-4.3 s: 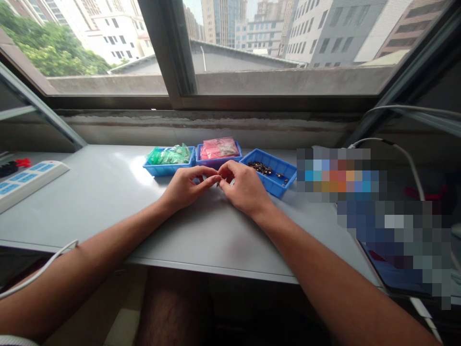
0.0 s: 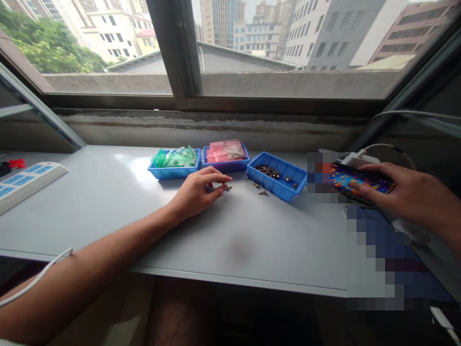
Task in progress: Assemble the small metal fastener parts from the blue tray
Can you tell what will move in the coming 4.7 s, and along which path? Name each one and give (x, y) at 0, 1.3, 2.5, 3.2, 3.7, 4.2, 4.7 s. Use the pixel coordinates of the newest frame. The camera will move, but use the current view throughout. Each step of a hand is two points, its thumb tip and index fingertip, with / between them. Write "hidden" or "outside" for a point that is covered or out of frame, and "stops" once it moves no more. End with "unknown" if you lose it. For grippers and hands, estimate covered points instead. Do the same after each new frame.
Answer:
small metal fastener: (225, 185) (227, 177) (225, 177) (243, 153) (249, 162) (226, 177) (226, 174)
left hand: (226, 187)/(233, 182) (229, 181)/(228, 175) (227, 178)/(226, 174) (230, 193)/(235, 188) (225, 187)/(228, 186) (228, 183)/(226, 175) (227, 179)/(225, 170)
right hand: (350, 175)/(358, 168) (276, 173)/(270, 172) (230, 180)/(224, 179) (246, 156)/(245, 155) (252, 165)/(248, 166) (228, 182)/(224, 180) (228, 173)/(226, 171)

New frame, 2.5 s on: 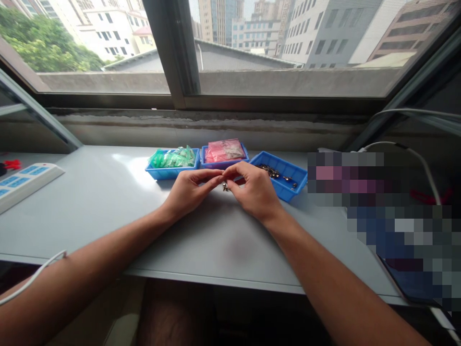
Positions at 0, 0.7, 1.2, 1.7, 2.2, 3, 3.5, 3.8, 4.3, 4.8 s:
small metal fastener: (223, 177) (242, 153) (248, 162) (225, 178) (225, 174) (225, 178) (225, 182) (226, 179) stops
left hand: (226, 179)/(225, 174) (229, 193)/(234, 188) (224, 188)/(227, 186) (226, 183)/(225, 176) (225, 179)/(224, 170) (224, 183)/(226, 180) (224, 185)/(226, 181) (226, 182)/(226, 181) (224, 179)/(226, 176) (222, 181)/(223, 176)
right hand: (228, 180)/(223, 180) (244, 156)/(244, 155) (251, 165)/(246, 166) (227, 182)/(223, 180) (226, 173)/(224, 171) (228, 180)/(225, 180) (228, 186)/(224, 181) (229, 183)/(221, 178) stops

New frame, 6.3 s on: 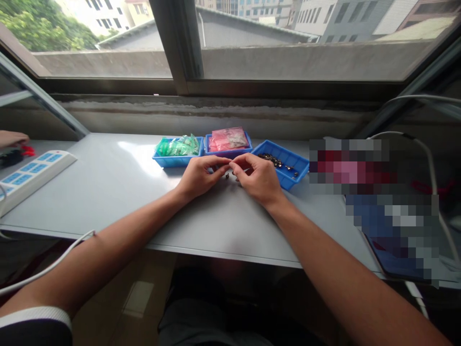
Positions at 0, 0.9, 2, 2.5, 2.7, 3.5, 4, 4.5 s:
small metal fastener: (230, 165) (234, 164) (238, 166) (258, 157) (237, 159) (234, 167) stops
left hand: (230, 166)/(232, 163) (232, 169)/(236, 156) (233, 175)/(236, 167) (226, 174)/(234, 175) (230, 168)/(236, 165) (233, 174)/(238, 162) (233, 165)/(234, 171) (234, 173)/(234, 168)
right hand: (233, 166)/(230, 165) (238, 172)/(231, 165) (242, 171)/(235, 165) (264, 158)/(254, 155) (245, 164)/(235, 162) (234, 175)/(230, 169) (234, 172)/(236, 171) (236, 171)/(232, 170)

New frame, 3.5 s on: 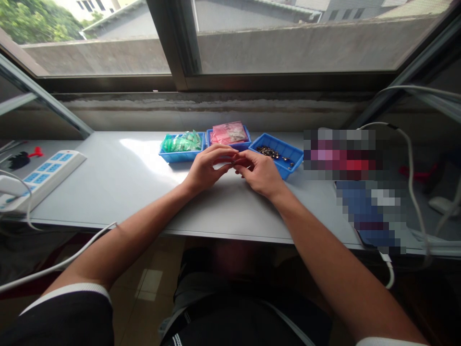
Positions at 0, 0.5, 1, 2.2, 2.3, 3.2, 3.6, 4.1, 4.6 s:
small metal fastener: (235, 161) (234, 161) (234, 162) (266, 147) (264, 147) hidden hidden hidden hidden
small metal fastener: hidden hidden hidden (261, 172) (261, 172) (242, 172) (232, 167) (236, 160) (234, 160)
left hand: (234, 167)/(238, 155) (234, 159)/(235, 164) (235, 166)/(235, 161) (223, 153)/(227, 149) (223, 155)/(227, 152) (232, 167)/(237, 166) (229, 164)/(236, 161) (237, 165)/(238, 159) (233, 162)/(236, 160)
right hand: (235, 168)/(231, 162) (235, 165)/(237, 164) (236, 164)/(233, 163) (272, 143)/(269, 144) (268, 145)/(264, 149) (248, 172)/(239, 173) (237, 169)/(231, 171) (236, 160)/(237, 158) (234, 160)/(238, 160)

